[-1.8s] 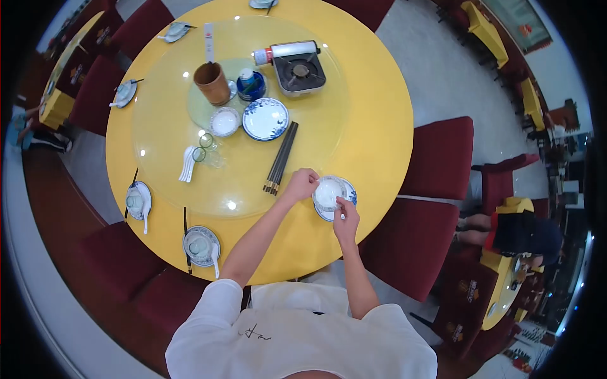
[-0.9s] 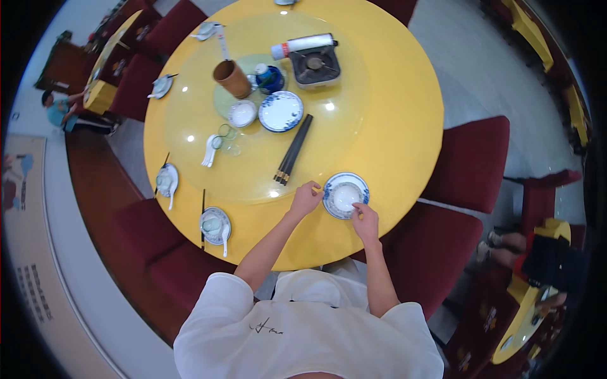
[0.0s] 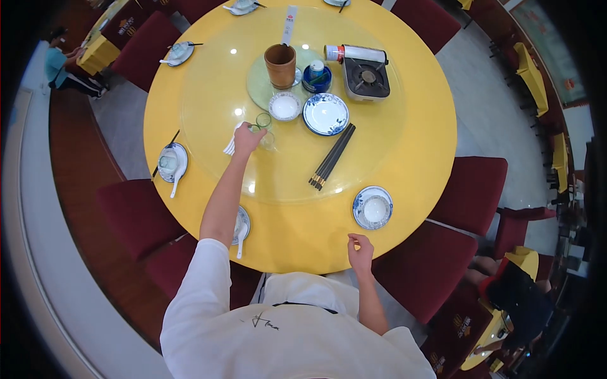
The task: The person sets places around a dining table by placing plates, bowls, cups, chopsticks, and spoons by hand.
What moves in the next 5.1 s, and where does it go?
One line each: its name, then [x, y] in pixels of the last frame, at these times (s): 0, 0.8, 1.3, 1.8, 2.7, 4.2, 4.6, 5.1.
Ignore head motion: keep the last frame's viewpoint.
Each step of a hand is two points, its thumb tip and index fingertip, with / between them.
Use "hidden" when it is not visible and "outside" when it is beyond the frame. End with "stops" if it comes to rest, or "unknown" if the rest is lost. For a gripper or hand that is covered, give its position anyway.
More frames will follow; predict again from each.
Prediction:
clear drinking glass: [258, 135] [318, 231] [390, 225] [375, 212] stops
pair of black chopsticks: hidden hidden hidden hidden hidden [332, 151] [354, 174] [348, 222]
left hand: [266, 130]/[251, 127] [311, 229]/[316, 223] [369, 218]/[362, 213] [366, 210]/[364, 208] [337, 181]/[333, 172] [326, 171]/[322, 168] [346, 205]/[346, 203] [356, 195]/[358, 194]
right hand: [352, 239]/[351, 236] [332, 238]/[331, 226] [391, 231]/[401, 220] [377, 218]/[384, 205] [384, 227]/[385, 212] [351, 211]/[350, 201] [352, 187]/[352, 179] [353, 231]/[346, 225]

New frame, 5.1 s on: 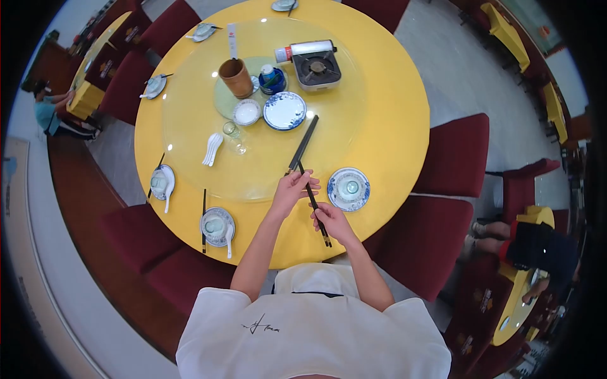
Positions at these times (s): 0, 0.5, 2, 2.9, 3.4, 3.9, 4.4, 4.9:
pair of black chopsticks: [314, 204] [329, 210] [344, 207] stops
white ceramic spoon: [211, 149] [211, 149] [211, 149] [211, 149] [211, 150] [213, 149] [196, 150] [312, 225]
left hand: [307, 173]/[313, 174] [324, 190]/[326, 195] [329, 197]/[329, 202] [271, 200]/[272, 199] [203, 164]/[199, 162] [205, 160]/[204, 159] [194, 163]/[197, 162] [300, 240]/[307, 240]
right hand: [316, 210]/[310, 206] [346, 232]/[344, 230] [377, 212]/[376, 208] [391, 216]/[393, 215] [323, 225]/[323, 225] [293, 228]/[293, 227] [292, 229]/[292, 227] [315, 227]/[304, 225]

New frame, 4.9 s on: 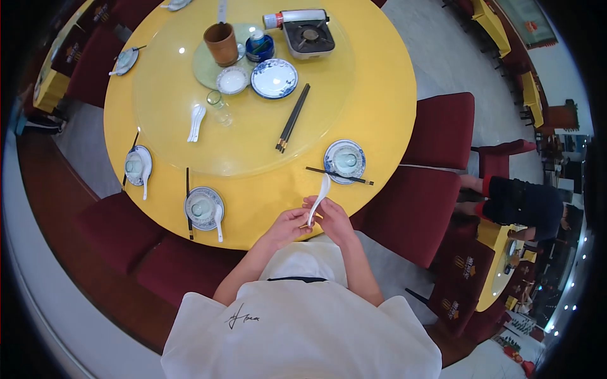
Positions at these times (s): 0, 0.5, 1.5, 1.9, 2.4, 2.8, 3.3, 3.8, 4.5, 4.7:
white ceramic spoon: [320, 198] [366, 192] [367, 145] [369, 148] [362, 149] [374, 147] [361, 147] [357, 151] [351, 152] [349, 157]
left hand: [307, 215]/[314, 214] [362, 169]/[362, 165] [359, 140]/[355, 137] [361, 142]/[358, 142] [336, 144]/[335, 141] [276, 180]/[261, 165] [273, 184]/[255, 165] [278, 185]/[258, 165] [282, 187]/[264, 163] [281, 187]/[264, 163]
right hand: [324, 200]/[311, 198] [370, 196]/[364, 196] [375, 146]/[371, 146] [374, 149]/[370, 150] [379, 153]/[377, 152] [374, 173]/[374, 168] [374, 145]/[367, 135] [370, 156]/[369, 150] stops

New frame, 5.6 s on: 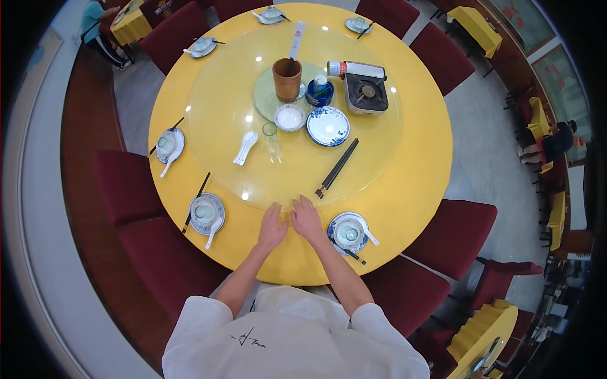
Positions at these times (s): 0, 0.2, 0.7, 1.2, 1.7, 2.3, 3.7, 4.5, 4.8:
left hand: [286, 223]/[280, 205] [267, 215]/[260, 196] [296, 229]/[291, 206] [282, 229]/[278, 212] [267, 227]/[263, 208] [269, 230]/[267, 209] [270, 227]/[268, 214] [312, 339]/[305, 336] [343, 348]/[338, 346]
right hand: [293, 212]/[295, 199] [306, 215]/[308, 201] [329, 206]/[335, 196] [291, 226]/[295, 208] [291, 227]/[293, 211] [295, 228]/[301, 211] [314, 325]/[315, 320] [375, 353]/[374, 351] [401, 339]/[400, 338]

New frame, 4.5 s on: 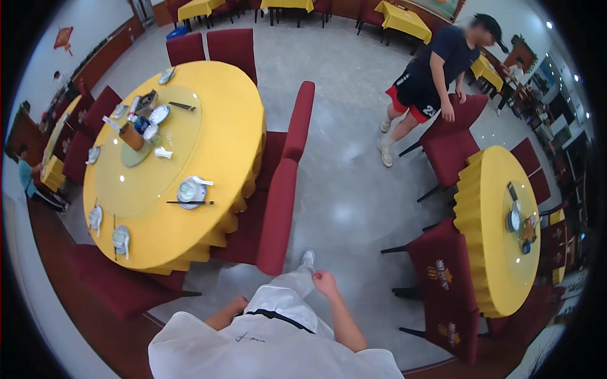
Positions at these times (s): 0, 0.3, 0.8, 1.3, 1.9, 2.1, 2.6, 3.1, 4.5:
blue and white plate: [159, 115] [159, 115] [159, 115] [159, 115] [159, 115] [159, 115] [159, 115] [159, 115] [160, 98]
left hand: [253, 305]/[249, 306] [289, 296]/[286, 299] [317, 230]/[318, 235] [332, 164]/[330, 169] [322, 110]/[322, 113] [309, 105]/[311, 106] [233, 85]/[230, 90] [181, 103]/[178, 109] [165, 105]/[164, 113]
right hand: [314, 277]/[314, 275] [342, 247]/[342, 247] [355, 160]/[355, 162] [342, 98]/[342, 100] [325, 65]/[328, 64] [288, 65]/[289, 66] [215, 74]/[217, 75] [190, 83]/[191, 84] [164, 92]/[162, 92]

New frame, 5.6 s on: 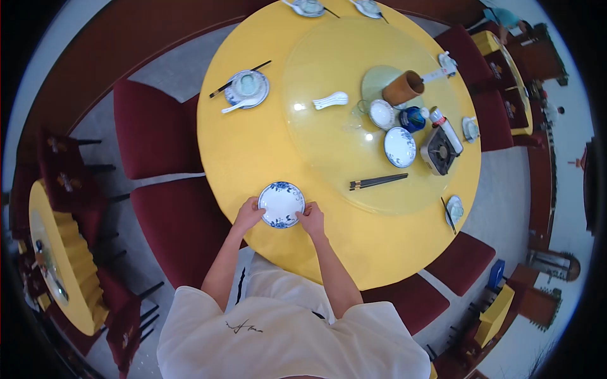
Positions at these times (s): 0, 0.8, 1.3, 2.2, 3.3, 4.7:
small white bowl: [382, 113] [382, 113] [383, 113] [364, 171] [283, 206] [284, 203]
clear drinking glass: [360, 110] [360, 110] [360, 110] [360, 110] [360, 110] [329, 170]
left hand: [265, 210]/[261, 203] [300, 185]/[299, 178] [390, 123]/[378, 113] [359, 179]/[347, 163] [272, 208]/[267, 198] [308, 153]/[318, 158]
right hand: [296, 214]/[306, 208] [379, 141]/[389, 133] [390, 113]/[398, 108] [374, 181]/[377, 176] [297, 212]/[303, 205] [324, 180]/[340, 168]

